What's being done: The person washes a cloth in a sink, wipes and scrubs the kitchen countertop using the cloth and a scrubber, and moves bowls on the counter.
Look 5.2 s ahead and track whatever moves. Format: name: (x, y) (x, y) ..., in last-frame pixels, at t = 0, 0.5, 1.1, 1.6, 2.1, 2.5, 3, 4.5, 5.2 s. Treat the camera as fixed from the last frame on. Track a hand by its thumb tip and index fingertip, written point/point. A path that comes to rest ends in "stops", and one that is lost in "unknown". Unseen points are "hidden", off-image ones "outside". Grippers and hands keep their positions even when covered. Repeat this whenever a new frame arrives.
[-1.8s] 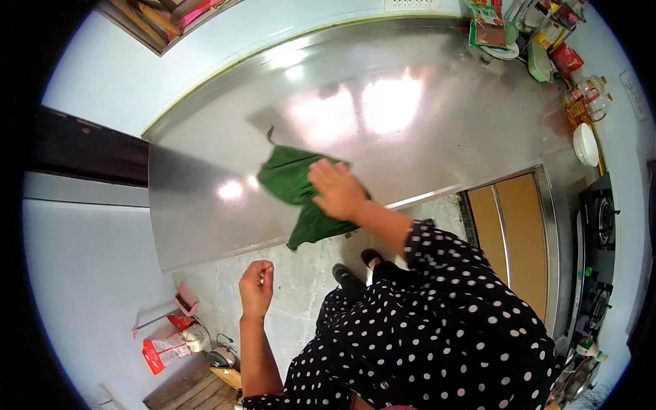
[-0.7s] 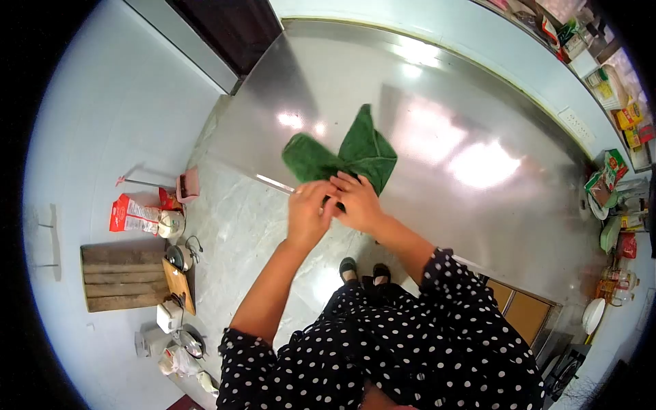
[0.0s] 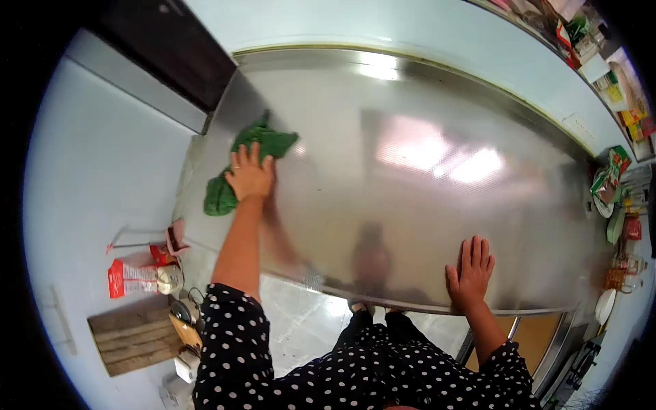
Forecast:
green cloth: (249, 159) (328, 148) (324, 94) (510, 137) (339, 165) (340, 199) (471, 234) hidden hidden
left hand: (269, 158)/(253, 144) (384, 177)/(372, 147) (372, 87)/(360, 72) (535, 165)/(535, 146) (365, 187)/(350, 166) (388, 223)/(375, 202) (479, 275)/(488, 252) outside outside
right hand: (452, 267)/(469, 242) (451, 269)/(469, 243) (451, 271)/(465, 247) (459, 286)/(471, 257) (521, 297)/(538, 281) (514, 303)/(528, 291) outside/(443, 409) outside outside

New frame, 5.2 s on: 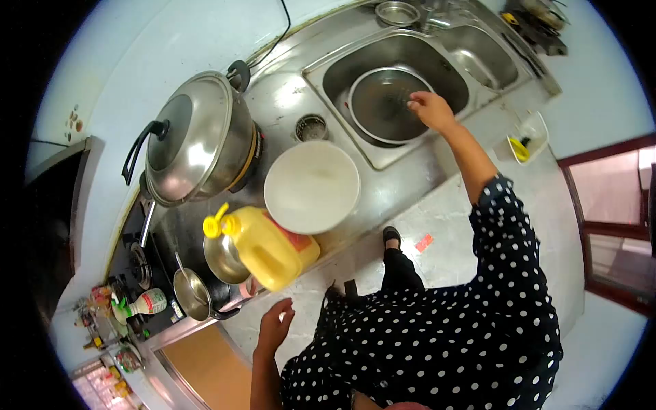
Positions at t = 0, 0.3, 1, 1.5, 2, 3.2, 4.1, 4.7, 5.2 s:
dark steel wool scrubber: hidden hidden (401, 99) (410, 121) (395, 77) (349, 289) (176, 385) (176, 395) hidden
left hand: (292, 313)/(289, 301) (308, 330)/(302, 322) (329, 337)/(323, 332) (333, 350)/(327, 345) (324, 348)/(319, 345) outside outside outside outside
right hand: (411, 103)/(412, 96) (383, 107)/(386, 86) (409, 103)/(400, 98) (415, 125)/(406, 116) (396, 85)/(386, 75) (353, 291)/(350, 285) (176, 387)/(172, 380) (178, 397)/(169, 392) (170, 383)/(167, 381)

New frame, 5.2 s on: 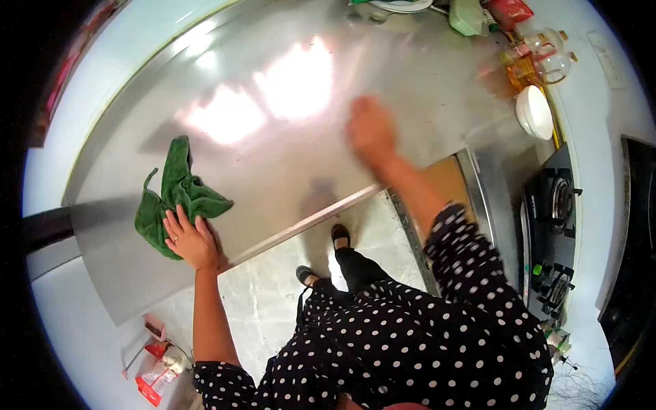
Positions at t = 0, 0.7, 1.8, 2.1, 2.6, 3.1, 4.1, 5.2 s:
green cloth: (177, 200) (179, 200) (176, 199) (144, 228) stops
left hand: (198, 216)/(178, 205) (195, 216)/(177, 206) (190, 217)/(171, 203) (150, 241)/(136, 236) unknown
right hand: (353, 125)/(355, 109) (353, 74)/(353, 73) (220, 169)/(219, 160) (269, 116)/(272, 107) (177, 171)/(174, 157) (164, 168)/(156, 156) (244, 60)/(250, 54) (174, 82)/(179, 81)

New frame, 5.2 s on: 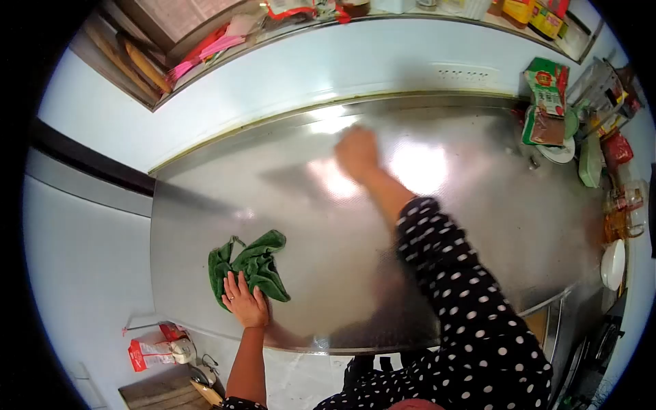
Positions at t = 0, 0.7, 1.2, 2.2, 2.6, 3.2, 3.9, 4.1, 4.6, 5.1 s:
green cloth: (249, 266) (241, 271) (239, 269) (240, 269) (248, 268) (254, 267) (252, 265) (247, 268) (209, 292) (180, 289)
dark steel wool scrubber: hidden (439, 136) (246, 136) (267, 125) (422, 104) (399, 119) (368, 140) (356, 169) (259, 239) (257, 237)
left hand: (256, 289)/(240, 275) (256, 290)/(237, 275) (257, 291)/(237, 274) (257, 292)/(238, 274) (260, 291)/(242, 273) (262, 288)/(243, 272) (257, 292)/(242, 274) (259, 290)/(242, 274) (217, 315)/(203, 302) (183, 301)/(173, 294)
right hand: (347, 148)/(351, 150) (437, 138)/(445, 136) (248, 138)/(252, 137) (270, 135)/(274, 134) (416, 105)/(416, 103) (476, 107)/(475, 105) (372, 143)/(373, 141) (360, 173)/(361, 170) (261, 239)/(261, 239) (256, 236)/(259, 235)

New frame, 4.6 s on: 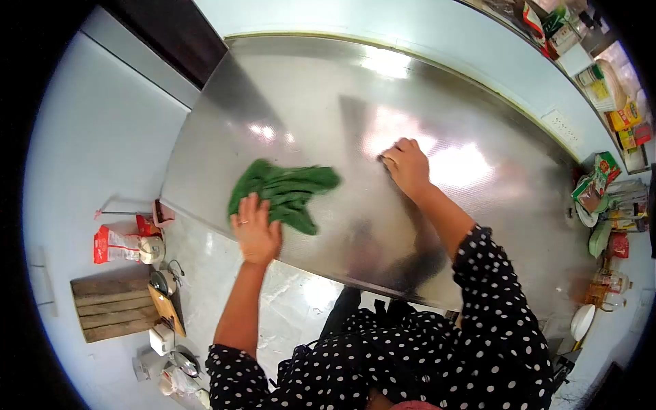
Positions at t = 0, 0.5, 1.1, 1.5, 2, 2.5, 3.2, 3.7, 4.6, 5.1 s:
green cloth: (278, 193) (224, 177) (205, 172) (203, 173) (202, 174) (201, 174) (202, 170) (211, 122) (412, 83) (528, 171)
dark steel wool scrubber: (384, 159) (377, 156) (275, 160) (262, 160) (285, 179) (267, 192) (380, 219) (464, 239) hidden hidden
left hand: (276, 224)/(265, 202) (222, 194)/(211, 182) (204, 187)/(193, 178) (205, 186)/(193, 178) (204, 187)/(193, 178) (204, 187)/(193, 178) (202, 185)/(191, 177) (217, 119)/(200, 120) (433, 93)/(415, 81) (542, 200)/(540, 174)
right hand: (387, 161)/(388, 159) (378, 155)/(380, 155) (278, 158)/(279, 158) (263, 156)/(263, 156) (285, 178)/(287, 179) (268, 191)/(270, 190) (295, 189)/(294, 186) (463, 244)/(465, 239) (514, 275)/(521, 269) (515, 279)/(519, 272)

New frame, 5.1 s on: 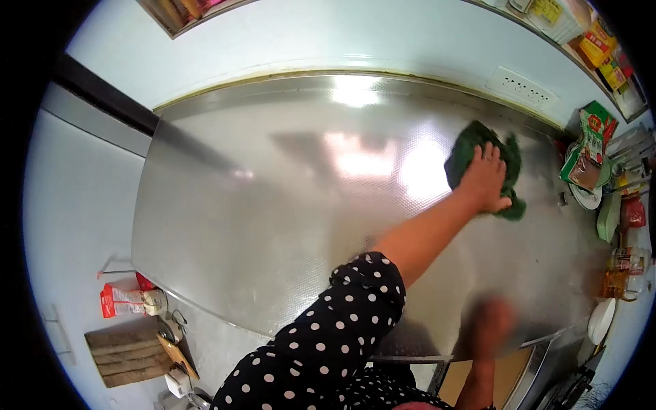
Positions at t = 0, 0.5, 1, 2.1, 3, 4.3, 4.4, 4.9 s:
green cloth: (483, 164) (251, 196) (169, 180) (411, 85) (345, 93) (456, 101) (459, 101) (495, 113)
left hand: (510, 199)/(502, 162) (255, 204)/(252, 189) (151, 162)/(156, 164) (424, 100)/(429, 96) (339, 74)/(329, 64) (471, 103)/(471, 93) (474, 104)/(474, 96) (509, 120)/(509, 111)

